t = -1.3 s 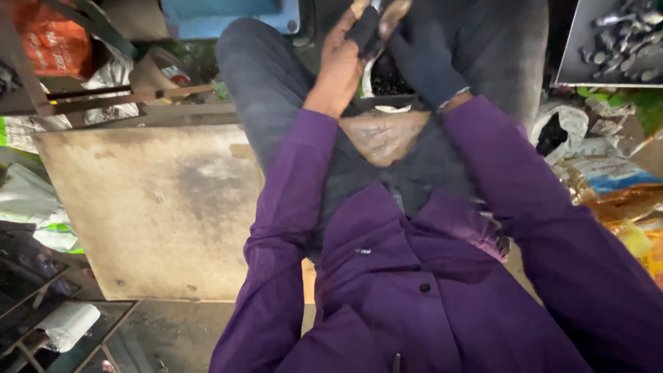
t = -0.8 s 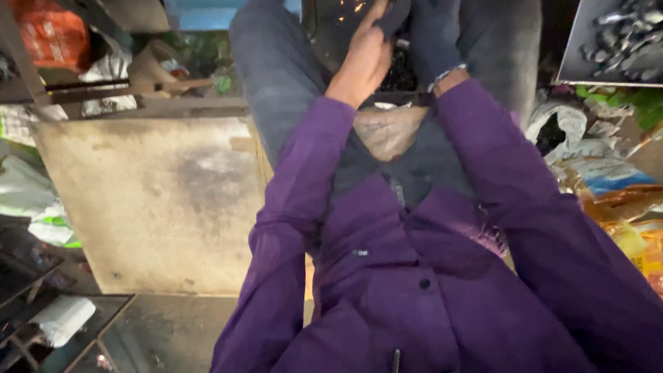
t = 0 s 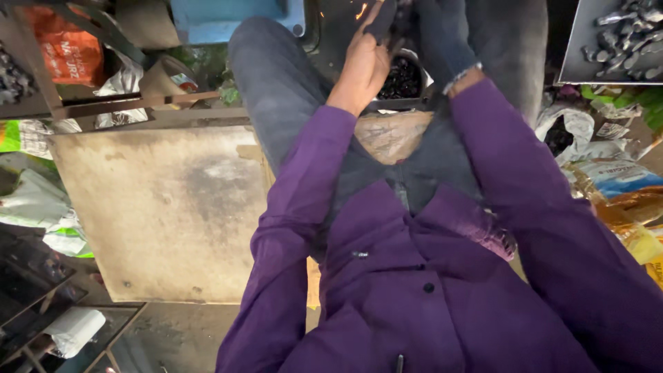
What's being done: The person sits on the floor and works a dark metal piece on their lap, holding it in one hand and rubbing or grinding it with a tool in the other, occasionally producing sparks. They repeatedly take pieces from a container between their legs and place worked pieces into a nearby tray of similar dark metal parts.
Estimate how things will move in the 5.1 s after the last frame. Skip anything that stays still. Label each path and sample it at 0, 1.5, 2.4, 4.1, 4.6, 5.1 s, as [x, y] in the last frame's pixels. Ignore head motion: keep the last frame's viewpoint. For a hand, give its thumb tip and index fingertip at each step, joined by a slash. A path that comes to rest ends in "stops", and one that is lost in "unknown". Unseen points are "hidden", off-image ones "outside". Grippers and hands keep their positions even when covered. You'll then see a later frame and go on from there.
left hand: [383, 29]/outside [371, 34]/[380, 8] [376, 14]/outside [375, 40]/outside [380, 60]/[385, 25] [388, 57]/[385, 27]
right hand: outside/[413, 2] [416, 5]/outside [388, 14]/[381, 21] [396, 18]/[395, 22] unknown

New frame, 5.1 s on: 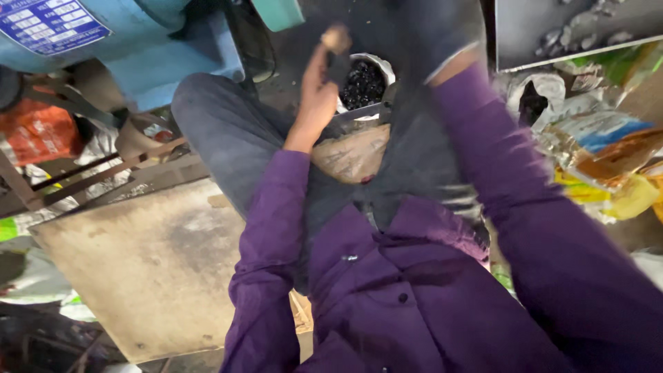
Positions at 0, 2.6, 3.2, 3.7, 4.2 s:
small dark metal piece: hidden hidden hidden [331, 28] [312, 35]
left hand: [336, 73]/[326, 46] [316, 54]/[319, 31] [337, 105]/[336, 68] [318, 70]/[307, 31] [304, 49]/[310, 30]
right hand: [367, 15]/[363, 4] [337, 46]/[335, 49] unknown

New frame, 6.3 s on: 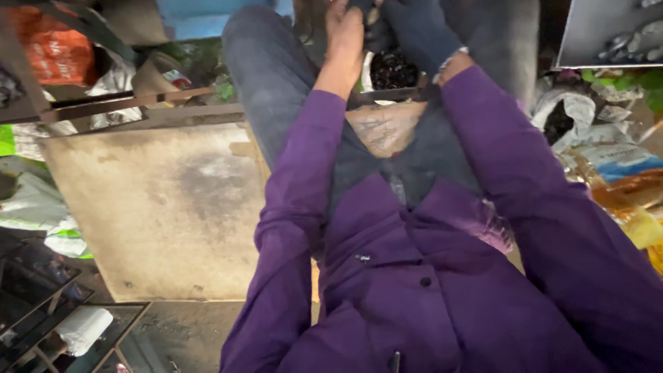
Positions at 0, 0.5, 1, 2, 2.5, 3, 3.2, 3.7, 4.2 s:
left hand: [366, 10]/outside [380, 81]/[392, 38] [341, 28]/[341, 3] [354, 10]/outside [364, 18]/outside [375, 20]/outside [367, 24]/outside [369, 57]/[375, 14] [383, 26]/[385, 3]

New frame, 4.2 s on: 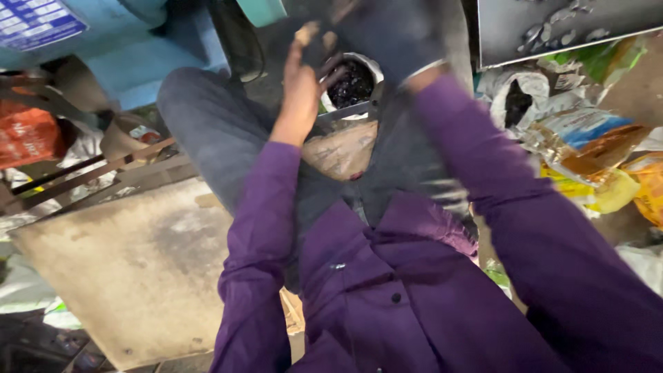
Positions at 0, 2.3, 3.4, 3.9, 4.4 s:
left hand: [319, 56]/[317, 34] [309, 52]/[306, 24] [332, 90]/[333, 46] [285, 46]/[296, 35] [296, 48]/[297, 33]
right hand: [348, 11]/outside [334, 34]/[334, 30] unknown

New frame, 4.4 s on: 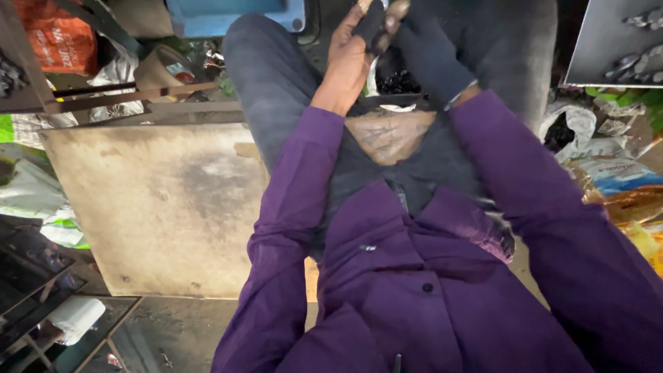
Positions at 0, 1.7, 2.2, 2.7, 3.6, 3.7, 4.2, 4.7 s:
small dark metal piece: hidden hidden hidden hidden outside [381, 26] hidden hidden
left hand: [373, 17]/[378, 2] [372, 21]/outside [403, 114]/[437, 75] [400, 43]/[403, 5] [374, 18]/outside [369, 23]/[374, 6] [391, 15]/outside [384, 7]/outside

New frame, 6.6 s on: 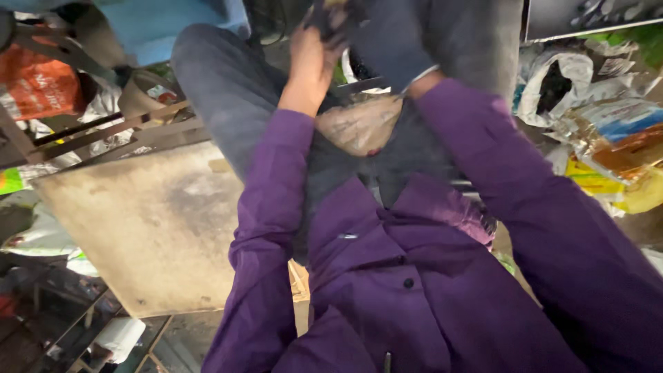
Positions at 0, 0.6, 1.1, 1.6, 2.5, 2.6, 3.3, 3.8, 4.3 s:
small dark metal piece: hidden hidden hidden hidden hidden hidden hidden [316, 28] outside
left hand: [323, 17]/[332, 1] [318, 11]/outside [316, 19]/[320, 4] [333, 22]/outside [331, 15]/outside [327, 5]/outside [377, 89]/[407, 54] [299, 13]/outside [303, 1]/outside
right hand: [349, 27]/[356, 15] [341, 37]/[340, 35] [341, 19]/[347, 19] outside [342, 7]/[340, 8] [339, 2]/[336, 6] unknown

